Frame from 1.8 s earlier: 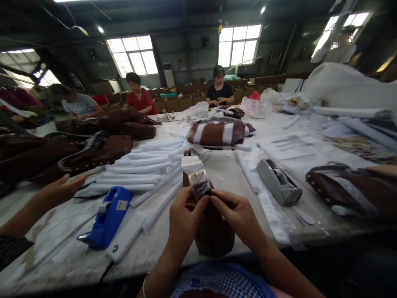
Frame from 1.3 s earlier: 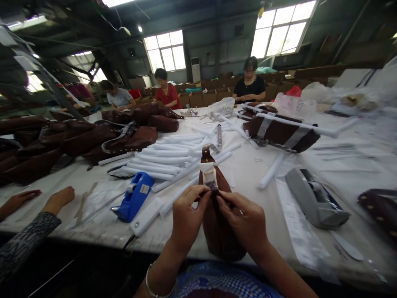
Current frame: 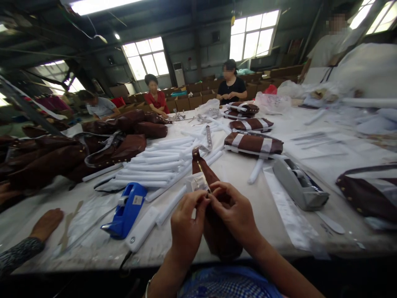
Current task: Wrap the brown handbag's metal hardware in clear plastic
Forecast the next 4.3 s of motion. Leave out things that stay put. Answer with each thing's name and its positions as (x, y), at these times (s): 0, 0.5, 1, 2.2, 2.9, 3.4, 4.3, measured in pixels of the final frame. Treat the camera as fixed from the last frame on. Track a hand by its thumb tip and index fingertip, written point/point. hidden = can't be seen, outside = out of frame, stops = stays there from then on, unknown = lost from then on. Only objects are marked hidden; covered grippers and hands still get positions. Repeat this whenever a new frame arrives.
brown leather handbag with straps: (217, 222) (211, 222) (206, 217) (216, 214) (219, 207) (221, 219) (216, 214)
short clear plastic sleeve: (198, 183) (196, 186) (189, 187) (198, 190) (199, 191) (207, 191) (220, 181)
left hand: (204, 201)/(206, 196) (197, 201)/(200, 197) (189, 204)/(194, 197) (191, 206)/(194, 203) (197, 209)/(200, 205) (201, 216)/(200, 212) (236, 225)/(240, 220)
right hand: (211, 196)/(212, 188) (211, 204)/(208, 196) (193, 223)/(194, 195) (210, 223)/(200, 200) (210, 219)/(201, 200) (215, 223)/(216, 192) (238, 223)/(249, 193)

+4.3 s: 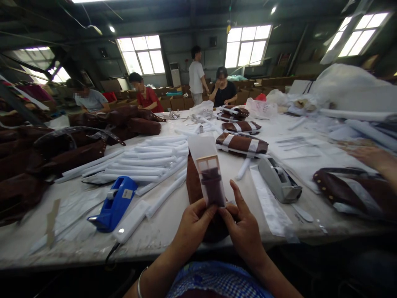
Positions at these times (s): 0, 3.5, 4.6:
brown leather handbag with straps: (203, 199) (186, 195) (180, 227)
left hand: (220, 205)/(224, 203) (152, 184)/(155, 182) (191, 174)/(195, 171)
right hand: (222, 206)/(233, 181) (214, 145)/(214, 146) (266, 190)/(270, 187)

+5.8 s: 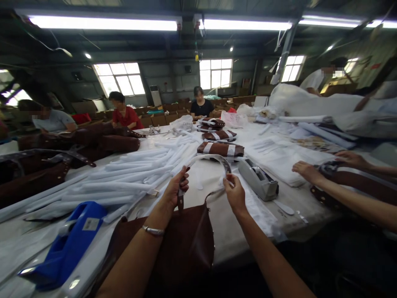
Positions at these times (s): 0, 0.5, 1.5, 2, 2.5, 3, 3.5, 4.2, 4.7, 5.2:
brown leather handbag with straps: (167, 252) (168, 240) (168, 222) (169, 248) (167, 251) (164, 255) stops
left hand: (188, 165)/(189, 170) (169, 162)/(170, 169) (177, 177)/(182, 180) (162, 178)/(167, 174) (182, 179)/(183, 172) (182, 172)/(181, 178) (177, 169)/(179, 175) (191, 182)/(192, 186) (183, 180)/(186, 182) (183, 182)/(182, 175)
right hand: (224, 178)/(226, 174) (204, 181)/(204, 181) (206, 184)/(200, 179) (214, 185)/(215, 176) (211, 157)/(208, 150) (192, 182)/(190, 180) (187, 195)/(180, 190) (197, 176)/(191, 177) (185, 180)/(188, 169) (191, 181)/(187, 176)

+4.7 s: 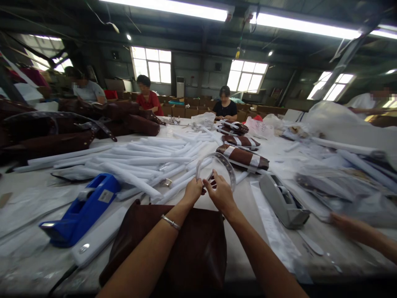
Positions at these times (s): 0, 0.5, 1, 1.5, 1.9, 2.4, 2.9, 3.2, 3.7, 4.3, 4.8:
brown leather handbag with straps: (172, 250) (173, 251) (173, 250) (172, 251) (171, 253) (171, 253) (171, 253) (179, 255) (181, 247) (180, 245) (177, 244)
left hand: (202, 178)/(204, 181) (202, 181)/(201, 173) (205, 187)/(211, 177) (213, 185)/(216, 188) (206, 180)/(211, 175) (216, 172)/(220, 155) (222, 191)/(221, 180) (240, 199)/(240, 204) (235, 206)/(235, 200) (241, 213)/(241, 201) (231, 204)/(226, 210)
right hand: (206, 180)/(211, 169) (212, 182)/(208, 175) (211, 186)/(202, 186) (213, 187)/(204, 186) (220, 180)/(215, 177) (225, 169)/(215, 172) (229, 195)/(224, 192) (239, 212)/(229, 206) (246, 205)/(235, 205) (251, 212)/(245, 210) (240, 219)/(230, 212)

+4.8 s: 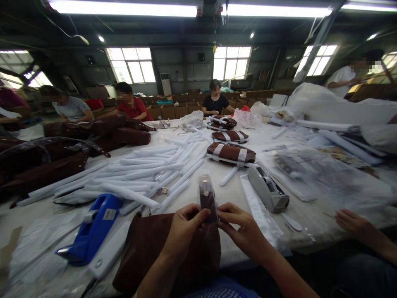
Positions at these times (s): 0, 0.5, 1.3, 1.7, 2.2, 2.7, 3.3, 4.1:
brown leather handbag with straps: (169, 251) (170, 251) (174, 252) (173, 251) (174, 250) (174, 253) (176, 257) (178, 239)
left hand: (210, 211)/(209, 215) (218, 219)/(217, 208) (213, 224)/(212, 217) (213, 224)/(214, 212) (205, 213)/(206, 216) (201, 217)/(202, 227) (179, 182)/(180, 186) (177, 168)/(182, 172)
right hand: (219, 220)/(211, 216) (222, 215)/(218, 211) (223, 216)/(213, 211) (219, 222)/(214, 218) (217, 227)/(210, 217) (207, 219)/(211, 221) (188, 186)/(174, 174) (184, 170)/(179, 168)

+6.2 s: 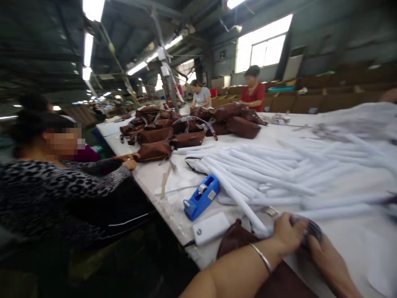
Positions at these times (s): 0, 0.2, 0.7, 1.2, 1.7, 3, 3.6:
brown leather handbag with straps: (261, 273) outside outside outside outside outside outside
short clear plastic sleeve: hidden hidden hidden hidden hidden (283, 234) outside
left hand: (308, 222)/(299, 223) (319, 221)/(310, 219) (354, 281)/(339, 258) (365, 283)/(339, 250) outside (291, 235)/(274, 221) outside/(377, 288)
right hand: (307, 232)/(301, 223) (318, 236)/(312, 224) (327, 265)/(314, 236) outside outside unknown

